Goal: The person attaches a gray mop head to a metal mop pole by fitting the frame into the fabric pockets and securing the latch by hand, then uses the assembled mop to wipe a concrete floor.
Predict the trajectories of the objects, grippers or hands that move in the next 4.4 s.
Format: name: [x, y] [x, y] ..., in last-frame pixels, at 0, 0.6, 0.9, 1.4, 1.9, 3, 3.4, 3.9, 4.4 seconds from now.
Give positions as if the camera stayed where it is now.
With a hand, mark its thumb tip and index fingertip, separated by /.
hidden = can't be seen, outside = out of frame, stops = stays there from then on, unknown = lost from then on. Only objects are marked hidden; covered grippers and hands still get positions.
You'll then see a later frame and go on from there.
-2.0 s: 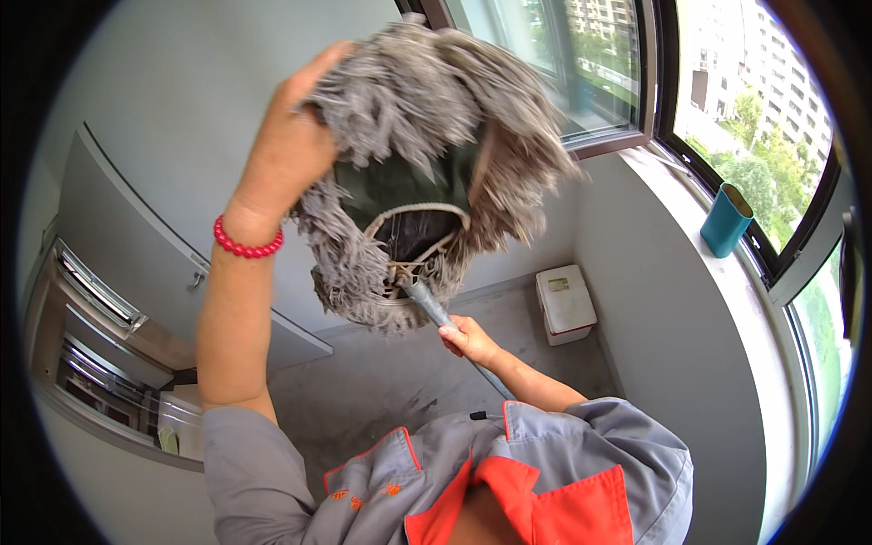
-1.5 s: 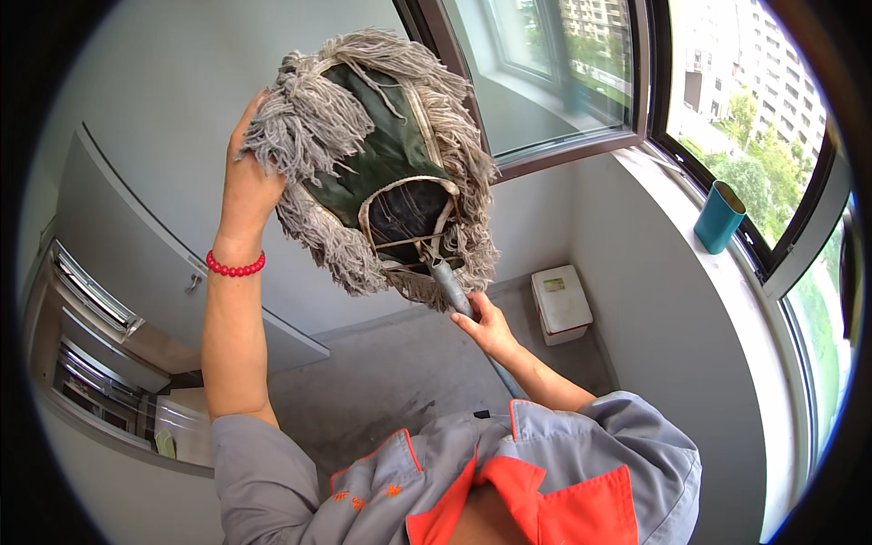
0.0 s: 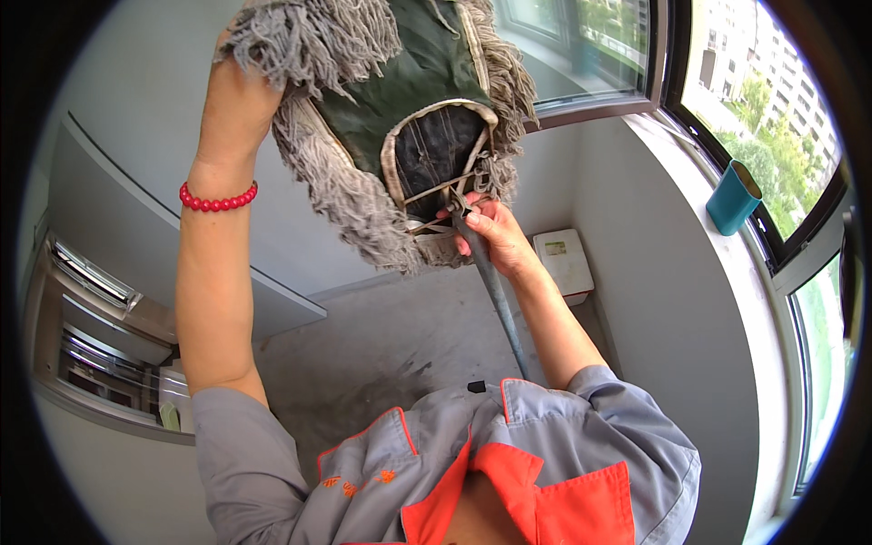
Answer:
gray fringed mop head: [395, 102] [420, 95] [417, 104] [413, 135] [423, 139] [417, 144] [425, 140] [456, 151] [449, 148]
left hand: [282, 49]/[297, 7] [298, 75]/[305, 38] [321, 106]/[325, 65] [366, 96]/[368, 8] [416, 44]/[397, 36] [385, 92]/[388, 69] [367, 75]/[360, 58] [413, 96]/[404, 72] [411, 50]/[406, 59]
right hand: [471, 215]/[463, 203] [469, 208]/[465, 200] [461, 200]/[461, 192] [445, 213]/[455, 199] [443, 216]/[456, 201] [451, 212]/[468, 194] [458, 213]/[476, 195] [471, 220]/[489, 198] [475, 222]/[494, 203]

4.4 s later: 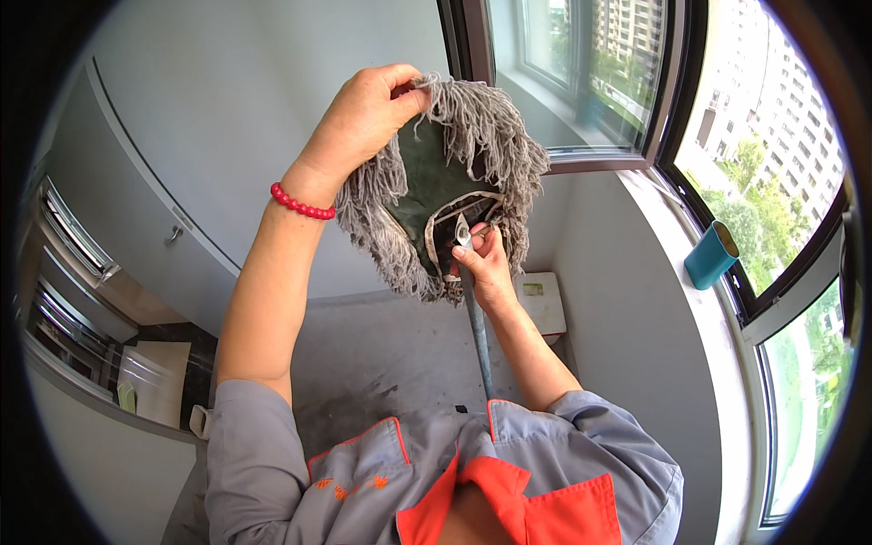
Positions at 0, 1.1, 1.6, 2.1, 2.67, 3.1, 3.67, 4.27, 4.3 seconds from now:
gray fringed mop head: [443, 180] [474, 179] [472, 178] [466, 183] [469, 182] [474, 181] [498, 177] stops
metal mop pole with frame: [477, 319] [496, 311] [487, 314] [487, 306] [492, 306] stops
left hand: [426, 93]/[420, 100] [433, 226]/[386, 179] [451, 246]/[444, 241] [459, 257]/[450, 234] [454, 256]/[444, 234] [459, 257]/[454, 236] [457, 248]/[451, 229] [452, 230]/[443, 223] [453, 230]/[443, 222]
right hand: [455, 247]/[475, 233] [486, 237]/[503, 227] [483, 238]/[496, 225] [530, 239]/[540, 239] [532, 205]/[540, 197] [546, 207]/[542, 199] [548, 220]/[549, 214] [533, 235]/[538, 226] [533, 236]/[538, 227]

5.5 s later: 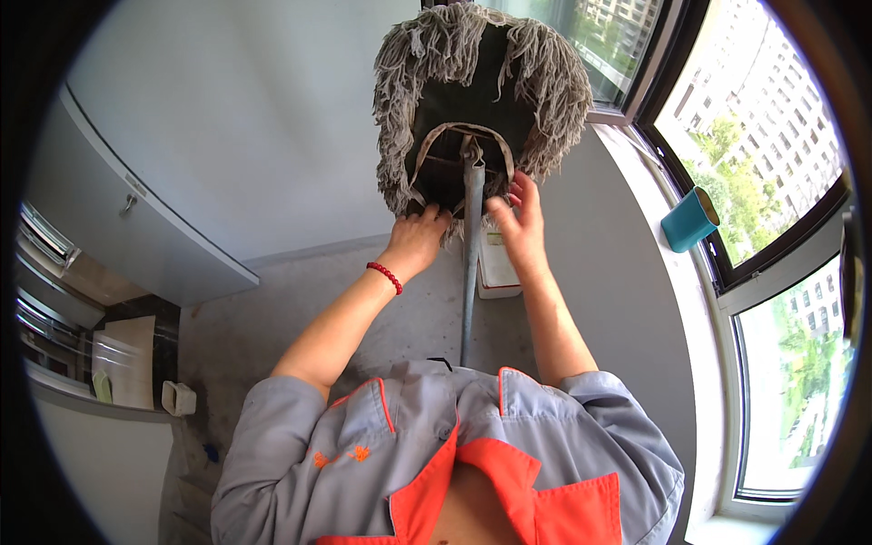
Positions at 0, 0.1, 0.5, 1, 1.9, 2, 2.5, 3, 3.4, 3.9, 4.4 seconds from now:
gray fringed mop head: [474, 109] [479, 110] [481, 107] [483, 113] [476, 103] [473, 103] [476, 103] [471, 102] [442, 123] [467, 101] [406, 103]
metal mop pole with frame: [470, 259] [472, 267] [470, 255] [467, 252] [502, 240] [501, 242] [485, 235] [491, 222] [489, 230] [475, 218] [446, 221]
left hand: [430, 232]/[442, 218] [437, 235]/[449, 221] [431, 236]/[448, 223] [408, 210]/[397, 196] [439, 196]/[441, 182] [440, 201]/[442, 188] [423, 191]/[432, 187] [427, 192]/[431, 171] [421, 194]/[416, 179] [452, 201]/[450, 192] [441, 190]/[442, 191]
right hand: [485, 206]/[515, 175] [464, 215]/[522, 171] [454, 219]/[479, 201] [457, 213]/[448, 194] [481, 216]/[464, 196] [481, 219]/[460, 199] [469, 218]/[449, 208] [474, 223]/[453, 211] [469, 227]/[450, 216] [460, 198]/[455, 190] [503, 202]/[500, 210]

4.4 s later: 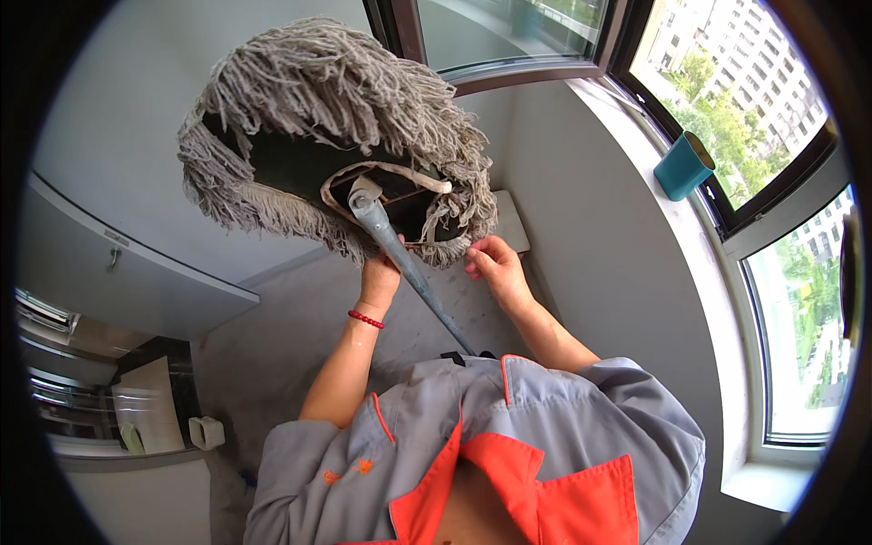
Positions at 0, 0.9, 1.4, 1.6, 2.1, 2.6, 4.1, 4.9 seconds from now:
gray fringed mop head: [334, 147] [343, 150] [366, 128] [353, 136] [313, 174] [315, 160] [314, 173] [340, 145]
metal mop pole with frame: [413, 275] [418, 282] [444, 273] [438, 275] [422, 280] [419, 281] [418, 283] [426, 276]
left hand: [398, 242]/[401, 239] [407, 249]/[399, 265] [433, 284]/[442, 252] [446, 270]/[441, 255] [434, 282]/[433, 282] [430, 272]/[410, 224] [425, 272]/[421, 227] [436, 269]/[438, 237]
right hand: [471, 249]/[470, 259] [452, 257]/[449, 262] [460, 239]/[453, 253] [460, 236]/[462, 252] [447, 217]/[457, 204] [436, 221]/[446, 205] [455, 209]/[438, 191] [462, 182]/[467, 166]

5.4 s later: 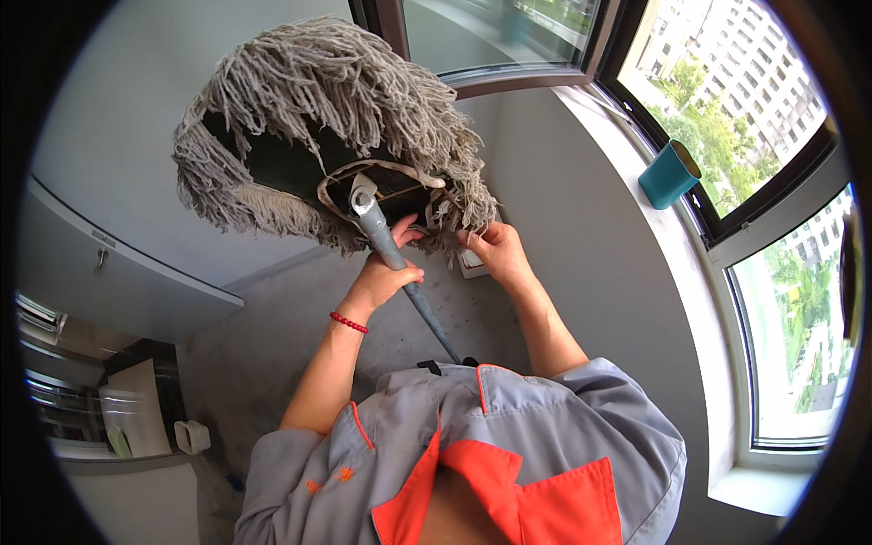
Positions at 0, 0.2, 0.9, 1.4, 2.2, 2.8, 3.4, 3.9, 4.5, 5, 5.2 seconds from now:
gray fringed mop head: [334, 140] [327, 142] [328, 145] [330, 142] [320, 145] [314, 149] [300, 152] [304, 145] [311, 151] stops
left hand: [418, 273]/[414, 221] [417, 274]/[412, 218] [417, 288]/[424, 229] [417, 282]/[425, 235] [405, 275]/[415, 248] [414, 276]/[408, 228] [410, 272]/[404, 230] [410, 275]/[397, 243] [413, 272]/[397, 231] stops
right hand: [461, 235]/[459, 232] [461, 252]/[466, 250] [445, 211]/[432, 194] [436, 196]/[451, 171] [444, 213]/[453, 207] [444, 202]/[432, 210] [435, 201]/[424, 215] [433, 199]/[423, 213] [437, 241]/[446, 239] [424, 245]/[426, 240] [412, 246]/[415, 239]

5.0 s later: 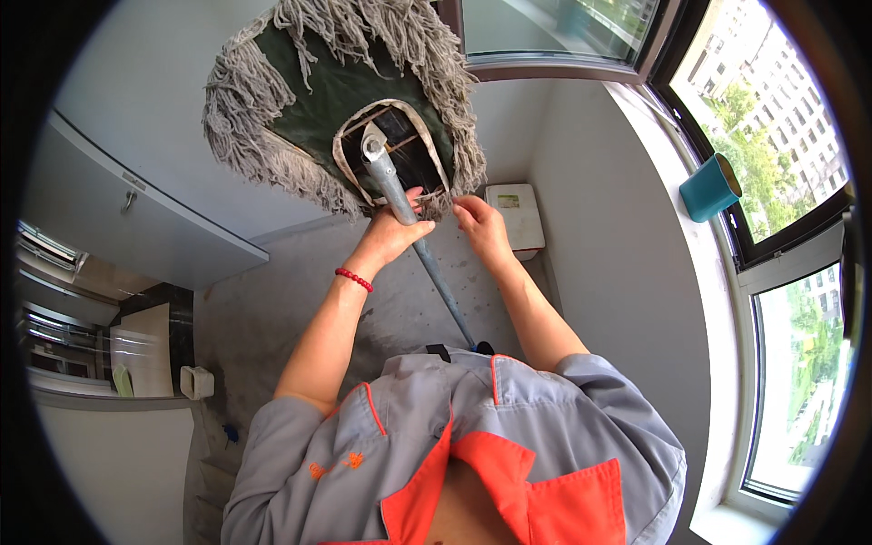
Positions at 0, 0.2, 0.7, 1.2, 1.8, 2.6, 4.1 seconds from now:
gray fringed mop head: [347, 102] [352, 101] [349, 103] [350, 108] [438, 97] [408, 98] [397, 110]
metal mop pole with frame: [421, 249] [424, 253] [422, 252] [412, 257] [434, 258] [447, 256] [447, 268]
left hand: [432, 224]/[420, 190] [436, 231]/[424, 194] [433, 224]/[418, 195] [431, 232]/[426, 210] [388, 221]/[388, 209] [403, 207]/[406, 202] [398, 220]/[411, 201]
right hand: [452, 210]/[454, 207] [439, 211]/[443, 205] [438, 222]/[443, 223] [408, 248]/[404, 204] [416, 215]/[406, 203] [420, 231]/[407, 209] [423, 227]/[420, 235]

